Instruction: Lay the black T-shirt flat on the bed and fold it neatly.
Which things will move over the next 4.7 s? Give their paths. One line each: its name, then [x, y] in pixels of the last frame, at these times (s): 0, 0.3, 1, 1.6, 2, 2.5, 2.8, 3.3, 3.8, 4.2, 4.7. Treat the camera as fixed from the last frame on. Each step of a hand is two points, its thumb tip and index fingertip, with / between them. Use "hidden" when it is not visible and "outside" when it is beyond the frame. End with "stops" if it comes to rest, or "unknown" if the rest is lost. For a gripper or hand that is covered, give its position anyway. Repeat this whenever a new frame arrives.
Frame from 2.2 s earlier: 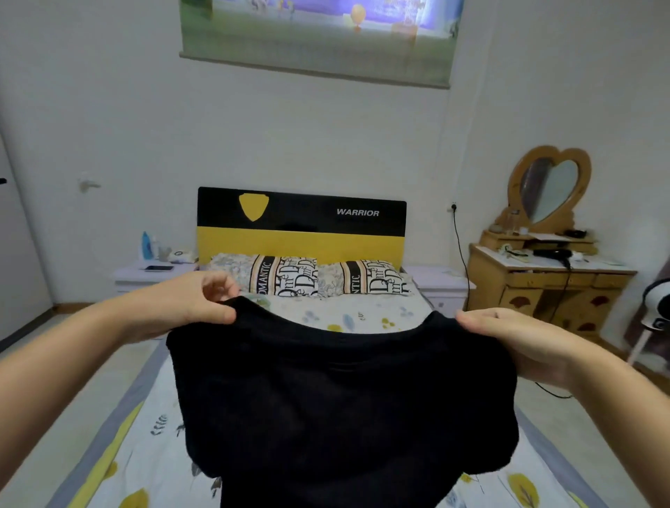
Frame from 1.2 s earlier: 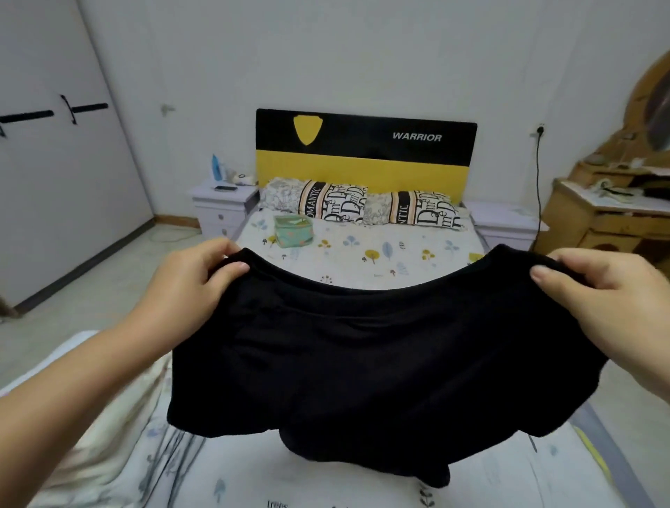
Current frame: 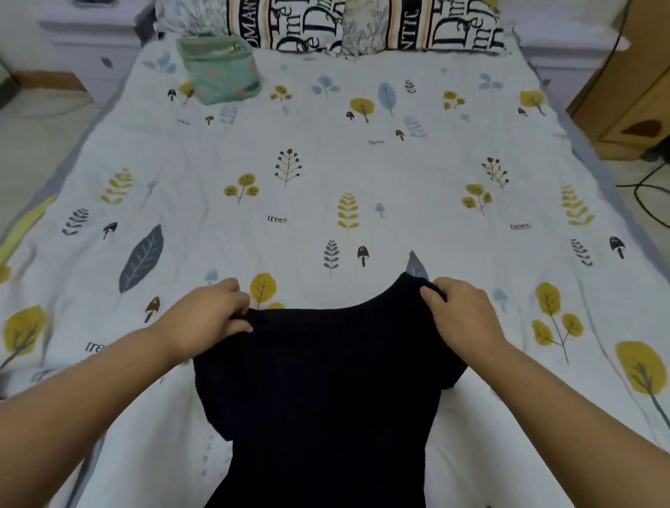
black T-shirt: [330, 419] [332, 390] [325, 398] [321, 388] [321, 383] [318, 382] [318, 373] [319, 364] [317, 375] [319, 420] [323, 493]
left hand: [256, 326]/[239, 318] [253, 251]/[245, 259] [225, 285]/[206, 298] [203, 314]/[200, 320] [273, 300]/[276, 307] [265, 287]/[243, 280] [271, 285]/[266, 281] [286, 282]/[263, 257] [282, 341]/[272, 310] [243, 463]/[227, 420] outside
right hand: [426, 284]/[436, 310] [404, 251]/[410, 270] [419, 282]/[431, 287] [426, 323]/[433, 332] [374, 309]/[377, 303] [393, 297]/[406, 290] [369, 297]/[374, 295] [359, 276]/[382, 252] [360, 335]/[368, 304] [401, 473]/[405, 428] outside

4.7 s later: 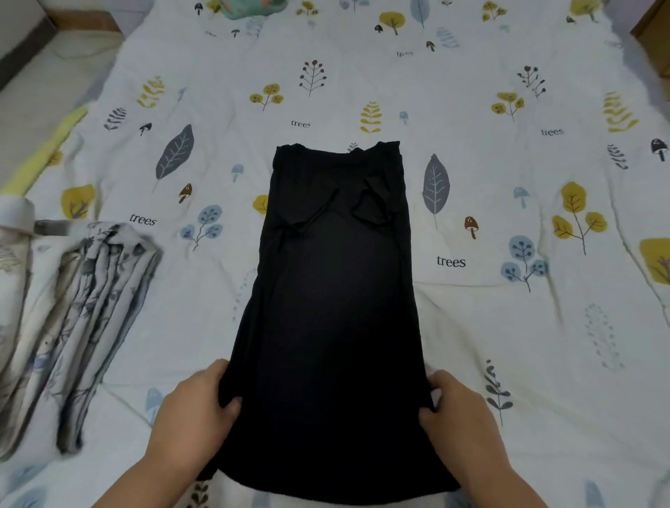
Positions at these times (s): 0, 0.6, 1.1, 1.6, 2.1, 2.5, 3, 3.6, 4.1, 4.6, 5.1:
black T-shirt: [335, 325] [333, 324] [331, 311] [327, 275] [333, 204] [333, 208] [333, 243] [334, 252] [331, 201] [338, 210] [333, 218]
left hand: [240, 394]/[239, 381] [240, 415]/[270, 357] [238, 442]/[287, 418] [284, 372]/[294, 392] [287, 143]/[302, 146] [279, 175]/[260, 177] [275, 249]/[271, 223] [261, 306]/[272, 296] [267, 171]/[271, 167] [277, 177]/[254, 184] [295, 215]/[288, 197]
right hand: [425, 402]/[414, 384] [428, 431]/[394, 369] [377, 454]/[363, 451] [366, 361]/[352, 338] [377, 156]/[370, 152] [375, 181]/[405, 173] [389, 256]/[402, 232] [393, 332]/[387, 297] [395, 184]/[392, 174] [387, 186]/[420, 186] [368, 213]/[380, 205]

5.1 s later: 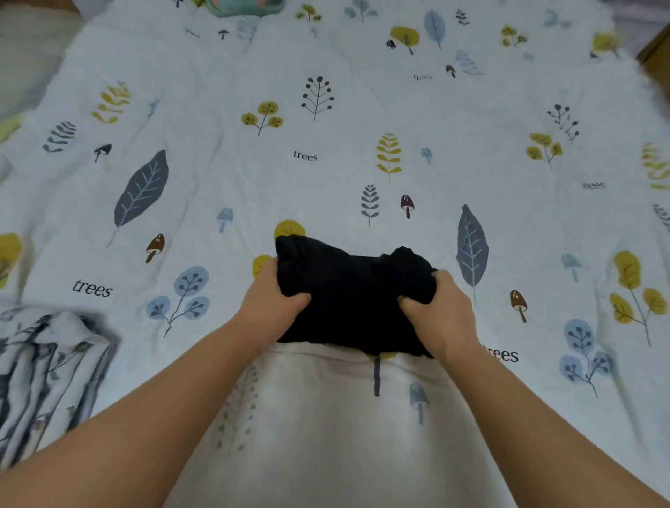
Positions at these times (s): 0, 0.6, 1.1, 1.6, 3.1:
black T-shirt: [356, 299] [366, 266] hidden hidden hidden
left hand: [307, 292]/[296, 265] [109, 263]/[64, 118] unknown
right hand: [402, 294]/[417, 283] [628, 189]/outside unknown

